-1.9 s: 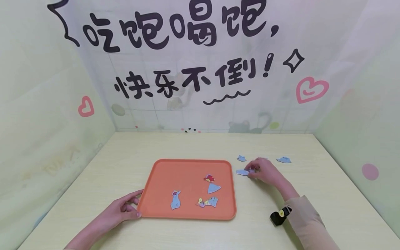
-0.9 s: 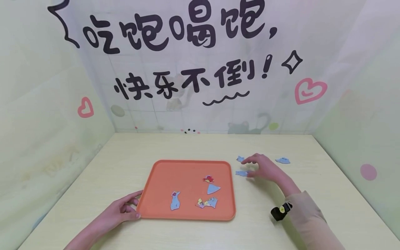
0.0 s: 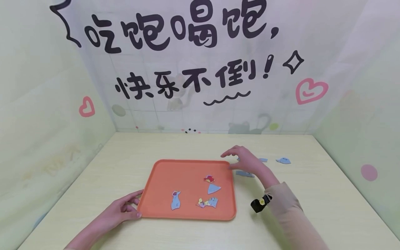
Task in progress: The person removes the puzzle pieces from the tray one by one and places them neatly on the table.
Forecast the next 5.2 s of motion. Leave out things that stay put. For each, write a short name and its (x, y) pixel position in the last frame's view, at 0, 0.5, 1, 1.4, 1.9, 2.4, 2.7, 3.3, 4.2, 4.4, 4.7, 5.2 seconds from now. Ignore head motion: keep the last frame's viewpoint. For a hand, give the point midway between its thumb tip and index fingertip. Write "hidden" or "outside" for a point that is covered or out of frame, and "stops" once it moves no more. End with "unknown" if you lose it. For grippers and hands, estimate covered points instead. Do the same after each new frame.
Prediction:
red puzzle piece: (209, 178) (209, 178) (209, 178) (209, 178) (209, 179) (210, 176) (214, 172) (227, 169) (252, 168) (257, 168) (261, 169) (265, 172)
right hand: (218, 162) (204, 164) (199, 172) (200, 177) (200, 179) (202, 177) (205, 174) (219, 170) (244, 168) (249, 168) (254, 169) (257, 172)

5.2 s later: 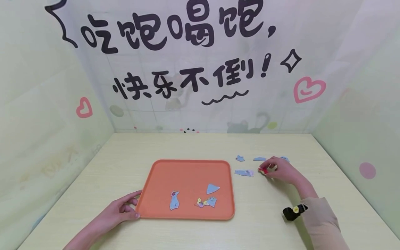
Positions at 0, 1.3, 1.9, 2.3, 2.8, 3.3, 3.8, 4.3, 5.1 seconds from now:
right hand: (256, 171) (256, 173) (256, 174) (256, 174) (254, 172) (229, 166) (207, 177) (203, 186) (205, 189)

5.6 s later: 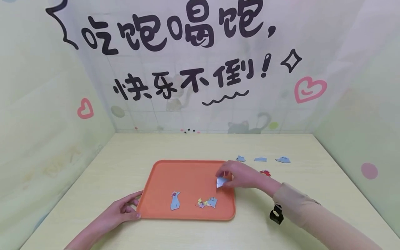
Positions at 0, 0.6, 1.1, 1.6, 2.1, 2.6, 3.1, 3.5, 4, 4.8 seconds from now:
triangular blue puzzle piece: (221, 182) (241, 169) (260, 162) (276, 163) (285, 167) (286, 172) stops
right hand: (213, 181) (233, 167) (251, 161) (269, 162) (277, 166) (277, 172) (277, 171) (277, 172) (277, 173) (252, 159)

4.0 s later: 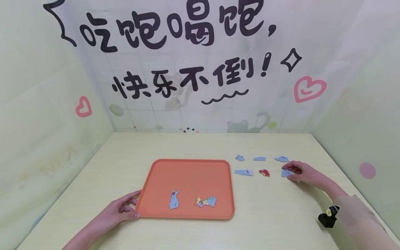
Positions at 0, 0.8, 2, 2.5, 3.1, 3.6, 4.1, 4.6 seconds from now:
yellow and blue puzzle piece: (206, 202) (206, 202) (206, 202) (206, 202) (206, 201) (206, 201) (215, 190) (233, 179)
right hand: (276, 172) (251, 158) (205, 179) (201, 197) (203, 203) (203, 203) (212, 192) (229, 182)

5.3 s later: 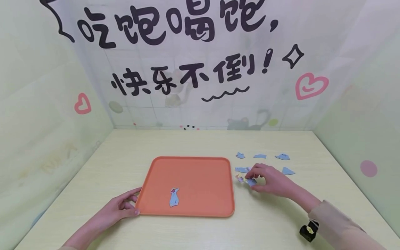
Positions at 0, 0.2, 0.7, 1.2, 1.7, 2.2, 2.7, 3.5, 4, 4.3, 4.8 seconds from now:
yellow and blue puzzle piece: (246, 181) (247, 183) (248, 189) stops
right hand: (242, 183) (242, 186) (244, 192) (244, 192) (243, 192) (235, 183) (209, 178) (171, 186) (167, 194) (170, 195) (172, 194)

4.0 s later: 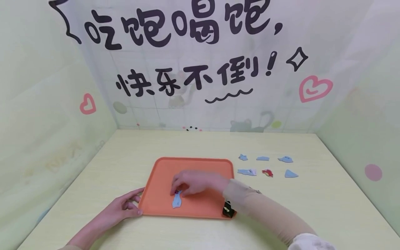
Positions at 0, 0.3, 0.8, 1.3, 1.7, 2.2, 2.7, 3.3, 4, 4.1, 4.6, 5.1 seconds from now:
curved blue puzzle piece with a purple spot: (177, 199) (178, 199) (179, 199) (187, 191) (197, 184) (222, 178) (246, 180) (272, 185) (278, 194) stops
right hand: (169, 195) (172, 195) (175, 195) (184, 187) (196, 182) (220, 178) (243, 180) (270, 185) (276, 194) stops

